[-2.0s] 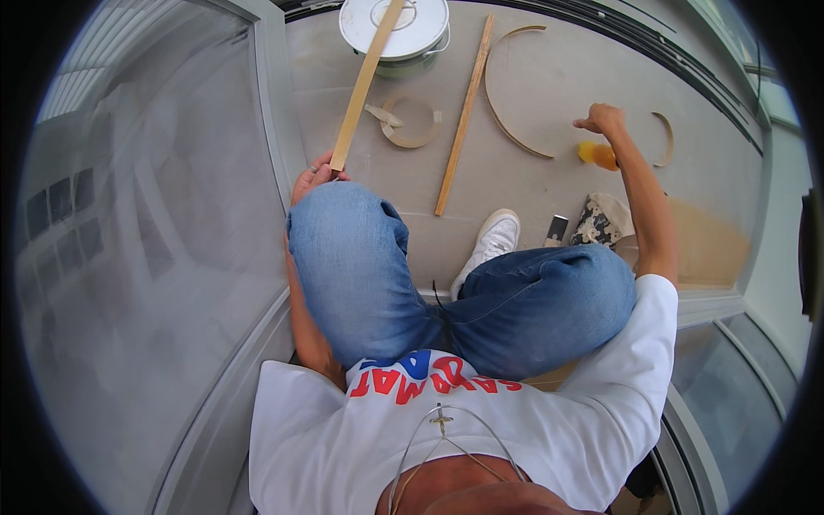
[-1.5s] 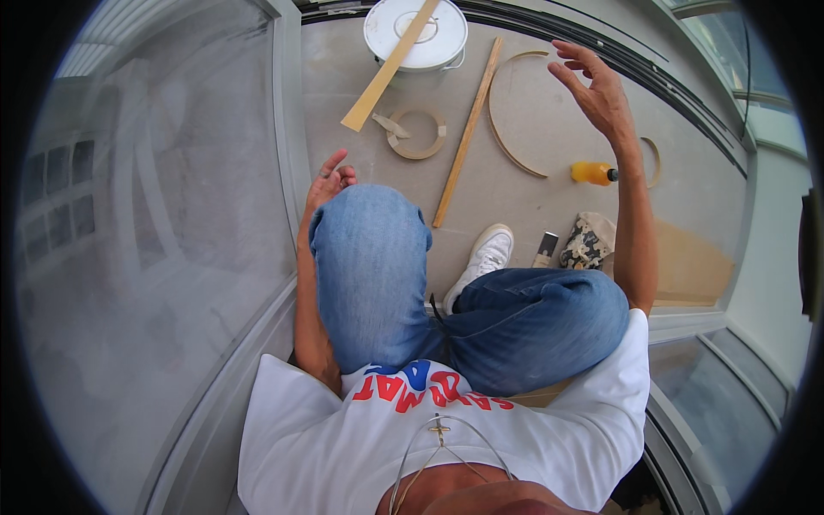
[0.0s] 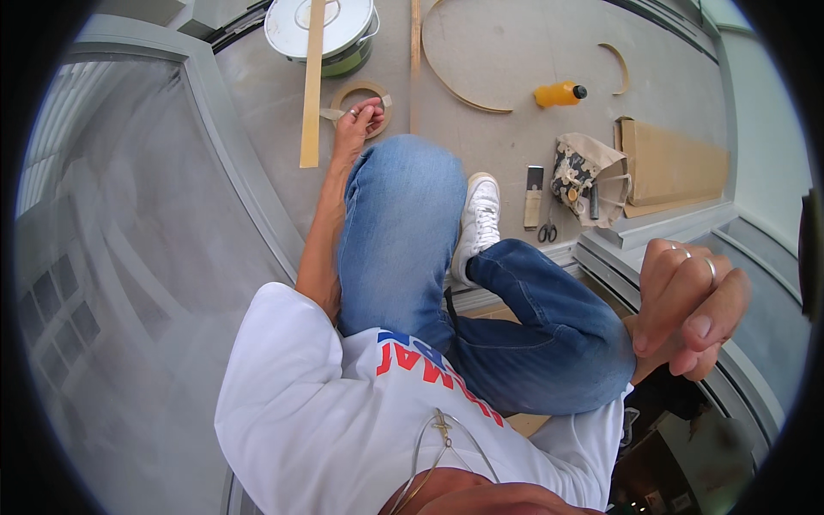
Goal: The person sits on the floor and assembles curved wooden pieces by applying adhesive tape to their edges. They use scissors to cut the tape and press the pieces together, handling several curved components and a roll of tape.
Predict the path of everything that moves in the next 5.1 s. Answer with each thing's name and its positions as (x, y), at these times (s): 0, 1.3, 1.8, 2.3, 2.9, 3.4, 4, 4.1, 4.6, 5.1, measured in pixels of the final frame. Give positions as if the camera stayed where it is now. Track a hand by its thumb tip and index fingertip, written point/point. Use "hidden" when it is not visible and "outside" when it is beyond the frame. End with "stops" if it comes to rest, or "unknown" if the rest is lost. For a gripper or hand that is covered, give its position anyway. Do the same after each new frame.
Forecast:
roll of wood veneer edging tape: (360, 108) (371, 114) (378, 119) (378, 119) (381, 95) (775, 186) (752, 168) (749, 165) (724, 125) (709, 119)
left hand: (368, 106)/(377, 103) (340, 130)/(331, 124) (267, 74)/(258, 72) (298, 78)/(290, 72) (378, 108)/(372, 97) (636, 92)/(645, 78) (672, 134)/(689, 135) (671, 134)/(689, 135) (666, 116)/(686, 121) (661, 120)/(678, 121)
right hand: (658, 397)/(680, 353) (719, 316)/(708, 225) (705, 308)/(700, 226) (697, 313)/(697, 232) (703, 277)/(694, 207) (704, 130)/(700, 93) (714, 140)/(707, 122) (714, 139)/(706, 121) (705, 124)/(714, 121) (709, 125)/(705, 122)

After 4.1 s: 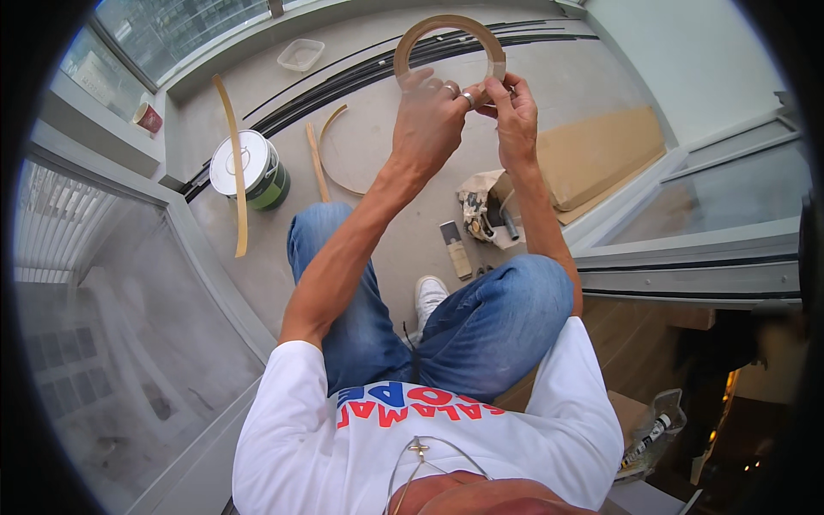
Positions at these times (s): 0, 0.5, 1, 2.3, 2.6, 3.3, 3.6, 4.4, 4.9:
roll of wood veneer edging tape: (449, 62) (428, 64) (435, 72) (436, 104) (447, 110) (437, 104) (439, 105) (441, 113) (439, 90)
left hand: (454, 109)/(467, 97) (447, 101)/(463, 90) (452, 107)/(466, 97) (421, 98)/(428, 97) (434, 85)/(435, 99) (413, 59)/(428, 82) (411, 59)/(425, 83) (429, 70)/(438, 99) (442, 80)/(452, 93)
right hand: (491, 80)/(489, 75) (482, 78)/(491, 68) (491, 76)/(497, 78) (490, 81)/(478, 78) (488, 75)/(485, 73) (463, 86)/(464, 81) (464, 87)/(464, 81) (494, 79)/(497, 76) (523, 68)/(526, 52)

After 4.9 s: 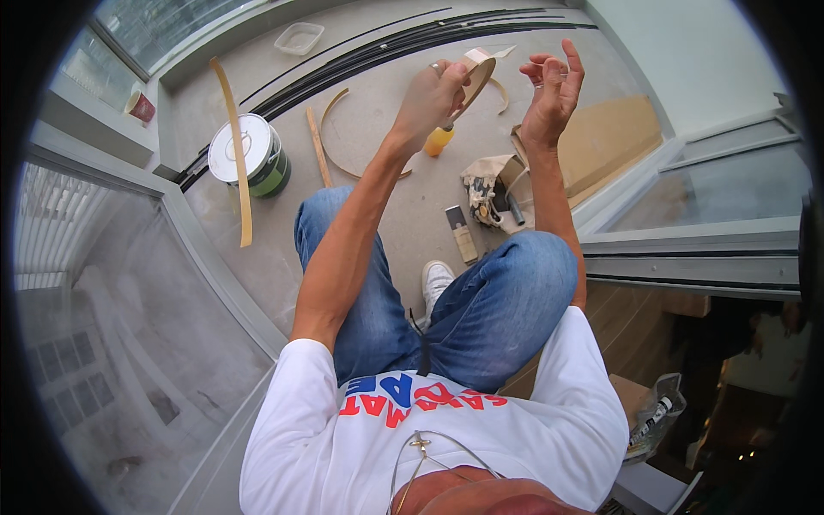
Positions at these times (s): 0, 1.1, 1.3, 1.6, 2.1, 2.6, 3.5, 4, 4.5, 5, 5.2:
roll of wood veneer edging tape: (471, 81) (459, 65) (456, 64) (452, 61) (450, 67) (457, 65) (456, 68) (461, 68) (434, 59) (431, 65) (435, 71)
left hand: (464, 70)/(471, 83) (473, 76)/(470, 76) (461, 72)/(462, 77) (463, 74)/(462, 77) (437, 63)/(454, 81) (423, 59)/(452, 83) (471, 83)/(456, 72) (469, 80)/(456, 70) (456, 80)/(438, 66) (456, 90)/(443, 75) (461, 92)/(447, 77)
right hand: (547, 63)/(549, 48) (502, 65)/(499, 64) (494, 64)/(490, 62) (485, 61)/(483, 60) (469, 69)/(466, 67) (464, 67)/(458, 66) (481, 71)/(469, 70) (497, 72)/(480, 72) (467, 70)/(468, 68) (464, 78)/(469, 84) (469, 79)/(480, 82)

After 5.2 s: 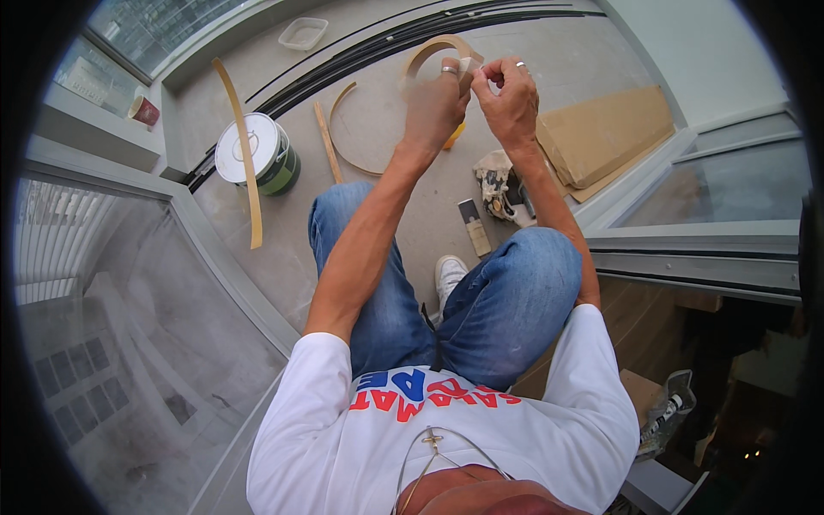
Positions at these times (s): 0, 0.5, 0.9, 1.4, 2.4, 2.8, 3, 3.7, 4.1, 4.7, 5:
roll of wood veneer edging tape: (440, 64) (442, 69) (472, 91) (465, 85) (294, 190) (305, 187) (292, 180) (282, 87) (309, 51) (331, 57) (350, 61)
left hand: (469, 85)/(454, 70) (473, 93)/(461, 78) (482, 104)/(465, 85) (481, 102)/(464, 86) (306, 170)/(294, 168) (260, 199)/(289, 196) (242, 195)/(276, 185) (315, 125)/(299, 114) (319, 68)/(310, 77) (241, 68)/(294, 67) (267, 51)/(322, 58)
right hand: (476, 72)/(487, 74) (474, 69)/(485, 72) (515, 58)/(516, 54) (481, 76)/(491, 68) (320, 41)/(328, 35) (289, 45)/(290, 49) (311, 53)/(311, 57) (360, 46)/(349, 35) (369, 46)/(361, 26) (335, 38)/(329, 19) (348, 45)/(337, 16)

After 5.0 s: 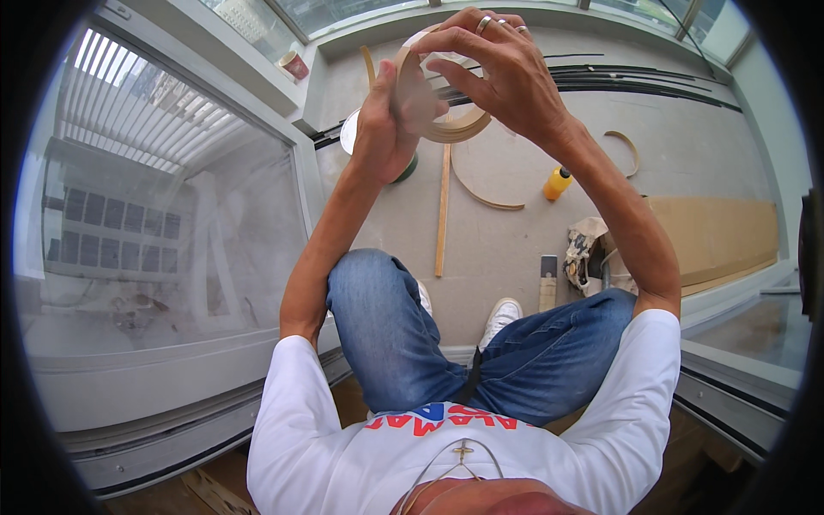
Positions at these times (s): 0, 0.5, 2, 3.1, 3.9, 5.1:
roll of wood veneer edging tape: (440, 85) (452, 103) (436, 49) stops
left hand: (380, 61)/(422, 77) (398, 65)/(439, 88) (429, 76)/(444, 71) (433, 72)/(453, 70) (417, 64)/(448, 69) (431, 68)/(453, 67)
right hand: (437, 71)/(428, 46) (460, 72)/(461, 61) (448, 56)/(450, 50) (447, 61)/(454, 41) (450, 59)/(458, 37) (462, 35)/(466, 39)

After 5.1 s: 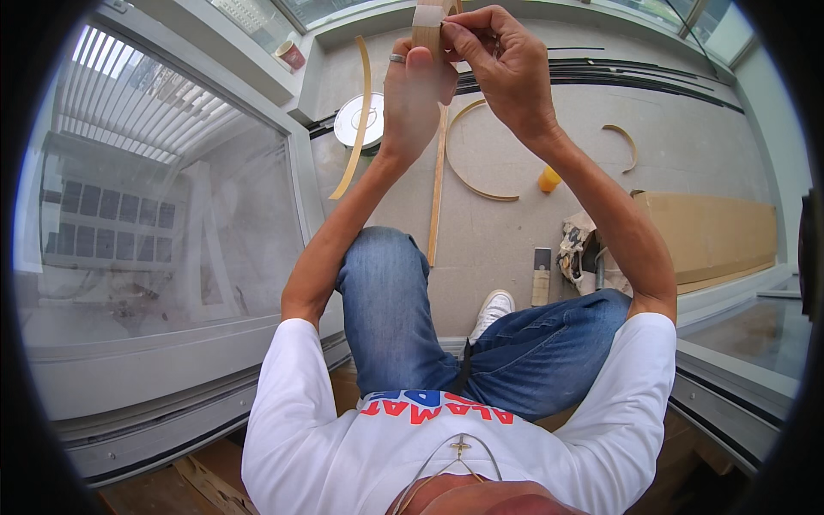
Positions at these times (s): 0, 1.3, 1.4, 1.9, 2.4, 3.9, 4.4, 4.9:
roll of wood veneer edging tape: (434, 39) (443, 50) (444, 50) (436, 43) (450, 44) (444, 55) (452, 87) (429, 141)
left hand: (421, 58)/(446, 57) (420, 58)/(454, 68) (427, 59)/(456, 67) (422, 53)/(451, 65) (440, 63)/(459, 68) (377, 59)/(412, 84) (414, 70)/(433, 98) (447, 125)/(424, 150)
right hand: (455, 25)/(460, 29) (465, 30)/(472, 18) (468, 27)/(475, 23) (462, 27)/(470, 24) (478, 23)/(484, 22) (449, 67)/(440, 69) (500, 74)/(502, 60) (516, 83)/(518, 77)

